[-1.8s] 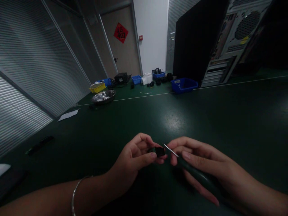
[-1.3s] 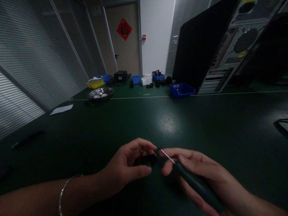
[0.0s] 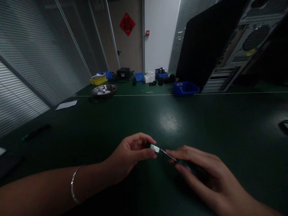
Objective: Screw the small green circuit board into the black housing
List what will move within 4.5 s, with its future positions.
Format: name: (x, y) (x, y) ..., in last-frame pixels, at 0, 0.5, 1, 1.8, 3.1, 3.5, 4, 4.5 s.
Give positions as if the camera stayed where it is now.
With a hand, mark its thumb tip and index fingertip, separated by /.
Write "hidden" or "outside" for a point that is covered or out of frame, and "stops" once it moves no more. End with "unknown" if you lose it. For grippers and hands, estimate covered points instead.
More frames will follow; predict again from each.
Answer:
green-handled screwdriver: (187, 167) (188, 170) (187, 169) (182, 161) (186, 168) (186, 170) (186, 174) (189, 171)
small black housing: (154, 149) (152, 152) (154, 154) (155, 169) (160, 167) (160, 168) (160, 167) (161, 165)
small green circuit board: (155, 148) (157, 155) (157, 155) (164, 167) (166, 167) (165, 169) (164, 170) (164, 167)
left hand: (157, 153)/(154, 145) (157, 156)/(156, 149) (156, 154)/(156, 149) (162, 171)/(159, 158) (170, 191)/(164, 161) (170, 193)/(165, 161) (169, 187)/(166, 162) (164, 174)/(167, 165)
right hand: (177, 171)/(163, 154) (177, 175)/(161, 158) (176, 173)/(163, 159) (174, 163)/(164, 155) (170, 174)/(166, 168) (171, 177)/(167, 174) (170, 178)/(167, 178) (174, 178)/(166, 167)

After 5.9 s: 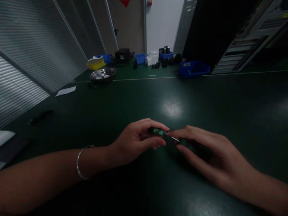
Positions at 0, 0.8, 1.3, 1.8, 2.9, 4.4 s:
green-handled screwdriver: (189, 146) (181, 147) (181, 148) (182, 149) (182, 145) (183, 142)
small black housing: (157, 133) (157, 135) (157, 135) (157, 135) (164, 128) (158, 132)
small green circuit board: (158, 131) (157, 134) (157, 133) (158, 134) (163, 127) (159, 130)
left hand: (166, 141)/(169, 131) (164, 146)/(170, 138) (165, 147)/(171, 137) (165, 144)/(172, 134) (162, 134)/(169, 124) (160, 138)/(165, 128)
right hand: (182, 149)/(167, 136) (177, 153)/(168, 141) (177, 154)/(168, 142) (177, 155)/(167, 141) (178, 153)/(165, 138) (177, 147)/(168, 136)

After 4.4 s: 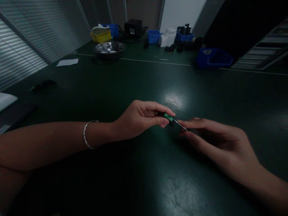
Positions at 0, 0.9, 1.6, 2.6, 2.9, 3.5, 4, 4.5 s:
green-handled screwdriver: (194, 132) (195, 136) (201, 128) (202, 128) (191, 131) (195, 126) (205, 133) (199, 139)
small black housing: (168, 119) (169, 122) (163, 131) (161, 129) (166, 128) (169, 126) (170, 127) (173, 126)
small green circuit board: (168, 117) (169, 119) (167, 129) (170, 129) (172, 131) (177, 127) (178, 128) hidden
left hand: (169, 125)/(176, 116) (170, 126)/(177, 118) (166, 131)/(174, 127) (171, 149)/(163, 127) (171, 143)/(174, 123) (174, 142)/(175, 122) (174, 144)/(175, 122) (180, 135)/(180, 124)
right hand: (185, 136)/(178, 124) (184, 137)/(175, 125) (191, 131)/(183, 119) (187, 131)/(187, 124) (180, 137)/(180, 130) (178, 133)/(184, 125) (182, 138)/(193, 131) (177, 138)/(188, 134)

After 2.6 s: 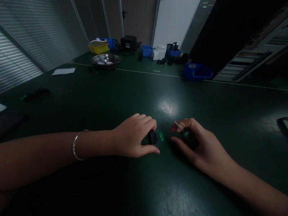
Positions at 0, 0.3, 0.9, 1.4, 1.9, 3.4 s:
green-handled screwdriver: (187, 136) (179, 138) (182, 134) (188, 141) (184, 146) (182, 133)
small black housing: (153, 137) (157, 136) (160, 135) (160, 135) (162, 134) (155, 123)
small green circuit board: (161, 137) (163, 139) (166, 135) (166, 136) hidden (155, 122)
left hand: (162, 156)/(155, 135) (161, 151)/(164, 131) (164, 150)/(165, 131) (164, 152)/(164, 130) (168, 143)/(168, 133) (161, 132)/(168, 121)
right hand: (176, 139)/(175, 132) (170, 144)/(170, 138) (168, 141)/(172, 133) (170, 145)/(178, 139) (166, 146)/(174, 142) (177, 138)/(167, 123)

